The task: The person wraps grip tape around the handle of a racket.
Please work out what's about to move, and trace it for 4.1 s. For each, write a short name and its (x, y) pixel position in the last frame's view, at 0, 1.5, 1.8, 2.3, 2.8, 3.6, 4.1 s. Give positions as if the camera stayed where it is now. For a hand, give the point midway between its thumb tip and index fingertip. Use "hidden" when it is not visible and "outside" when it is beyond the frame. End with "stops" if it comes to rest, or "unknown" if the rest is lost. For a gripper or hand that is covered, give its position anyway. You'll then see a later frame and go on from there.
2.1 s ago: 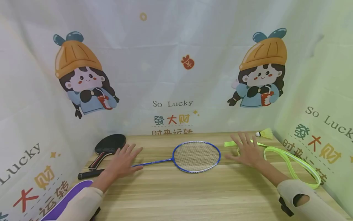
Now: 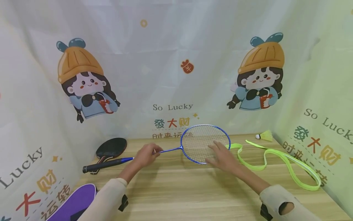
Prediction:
blue badminton racket: (169, 150) (187, 117) (187, 111) (183, 102) (174, 100) (166, 103) (164, 106)
left hand: (159, 150) (176, 125) (178, 120) (178, 114) (173, 111) (182, 130) (177, 129)
right hand: (201, 150) (193, 128) (188, 128) (178, 137) (174, 146) (183, 142) (183, 144)

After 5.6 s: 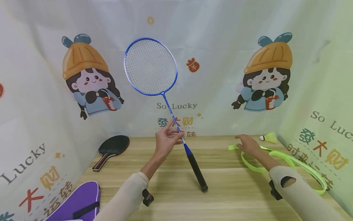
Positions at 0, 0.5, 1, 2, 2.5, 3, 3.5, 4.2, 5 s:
neon green grip tape: (291, 162) (291, 162) (290, 162) (289, 164) (286, 166) (282, 168) (279, 169) stops
right hand: (227, 140) (229, 144) (222, 144) (202, 147) (196, 145) (189, 146) (185, 146) (187, 149) (183, 151)

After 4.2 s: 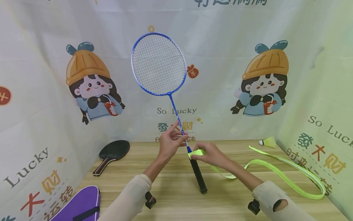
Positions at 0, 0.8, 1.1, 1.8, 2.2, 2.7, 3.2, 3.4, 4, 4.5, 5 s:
blue badminton racket: (175, 107) (172, 108) (170, 109) (169, 108) (172, 108) (175, 105) (169, 108) (168, 109) (163, 113) (168, 109) (168, 111)
neon green grip tape: (278, 170) (277, 170) (275, 168) (276, 170) (276, 170) (276, 170) (275, 170) (275, 170) (273, 174) (269, 176) (268, 176)
left hand: (179, 126) (179, 132) (180, 144) (178, 150) (179, 154) (181, 151) (181, 148) (181, 149) (178, 153) stops
right hand: (187, 153) (183, 155) (181, 156) (179, 156) (181, 156) (180, 154) (177, 155) (177, 155) (179, 160) stops

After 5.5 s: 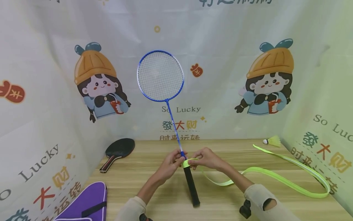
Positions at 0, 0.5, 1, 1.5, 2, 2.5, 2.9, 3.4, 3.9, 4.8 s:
left hand: (181, 152) (182, 153) (185, 151) (181, 146) (180, 143) (178, 144) stops

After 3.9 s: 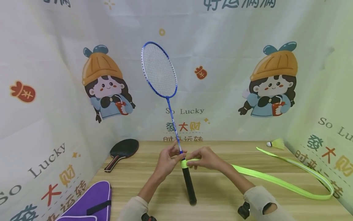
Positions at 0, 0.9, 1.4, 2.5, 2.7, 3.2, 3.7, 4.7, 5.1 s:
neon green grip tape: (275, 180) (276, 182) (278, 183) (279, 183) (279, 183) (280, 185) stops

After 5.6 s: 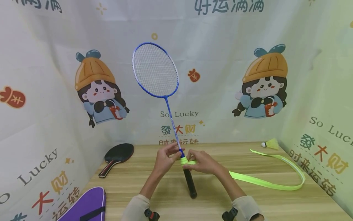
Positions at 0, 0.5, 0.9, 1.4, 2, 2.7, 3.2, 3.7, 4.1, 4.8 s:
blue badminton racket: (170, 112) (168, 113) (168, 113) (170, 113) (170, 112) (165, 112) (165, 113) (161, 117) stops

